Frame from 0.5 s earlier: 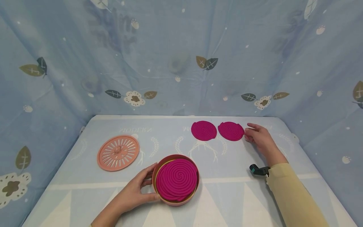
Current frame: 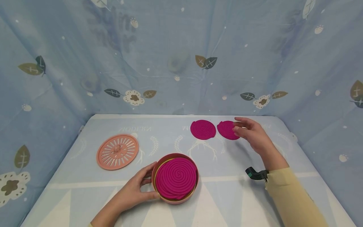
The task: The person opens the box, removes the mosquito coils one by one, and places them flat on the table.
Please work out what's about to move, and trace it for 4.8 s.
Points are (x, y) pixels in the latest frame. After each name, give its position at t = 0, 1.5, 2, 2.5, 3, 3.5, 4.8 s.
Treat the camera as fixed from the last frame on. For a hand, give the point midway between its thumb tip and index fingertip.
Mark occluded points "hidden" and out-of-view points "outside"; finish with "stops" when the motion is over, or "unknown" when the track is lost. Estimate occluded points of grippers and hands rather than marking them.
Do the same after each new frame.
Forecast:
right hand: (233, 123) (190, 142) (180, 149) (171, 154) (171, 156) (174, 154) (179, 156)

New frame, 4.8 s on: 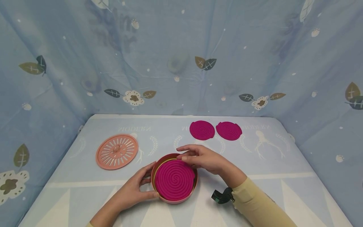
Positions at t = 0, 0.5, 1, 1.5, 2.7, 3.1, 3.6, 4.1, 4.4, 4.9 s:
magenta spiral mosquito coil: (175, 180) (174, 180) (174, 180) (174, 180) (188, 161) (197, 154) (208, 148) (218, 143) (224, 139) (231, 137)
right hand: (178, 156) (181, 162) (180, 166) (179, 170) (197, 152) (206, 146) (218, 142) (228, 139) (233, 137) (241, 136)

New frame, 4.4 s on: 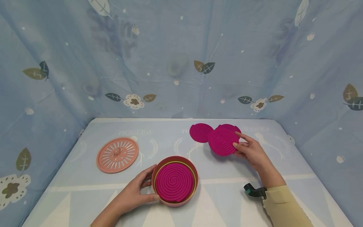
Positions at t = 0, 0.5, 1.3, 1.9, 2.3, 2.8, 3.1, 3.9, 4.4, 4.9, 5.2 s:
magenta spiral mosquito coil: (223, 141) (231, 139) (244, 134) (252, 132) (257, 131) stops
right hand: (233, 139) (240, 137) (254, 133) (263, 132) (268, 131) (268, 133) (268, 134) (275, 132) (274, 131) (261, 126) (253, 124)

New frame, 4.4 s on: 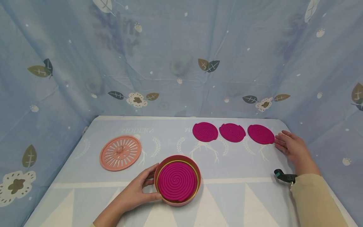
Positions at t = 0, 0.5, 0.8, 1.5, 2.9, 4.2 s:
right hand: (279, 131) (266, 126) (258, 124) (235, 126) (195, 145) (181, 161)

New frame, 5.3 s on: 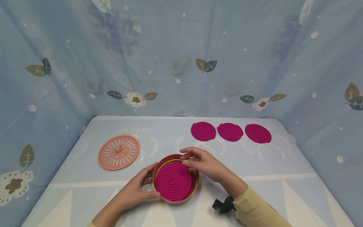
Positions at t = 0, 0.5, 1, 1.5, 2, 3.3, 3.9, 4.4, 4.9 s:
magenta spiral mosquito coil: (174, 181) (173, 181) (173, 181) (174, 181) (174, 180) (187, 165) (197, 155) (205, 150) (207, 152)
right hand: (180, 158) (182, 161) (184, 167) (181, 172) (181, 171) (197, 159) (207, 151) (215, 148) (217, 149)

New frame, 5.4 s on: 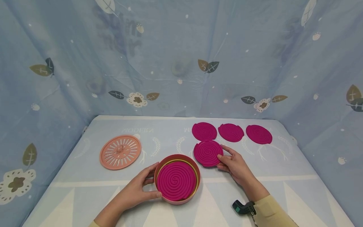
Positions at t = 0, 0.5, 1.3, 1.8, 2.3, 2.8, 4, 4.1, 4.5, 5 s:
right hand: (218, 151) (218, 151) (222, 156) (224, 157) (228, 159) (229, 161) (198, 158) (193, 159) (183, 160) (183, 159)

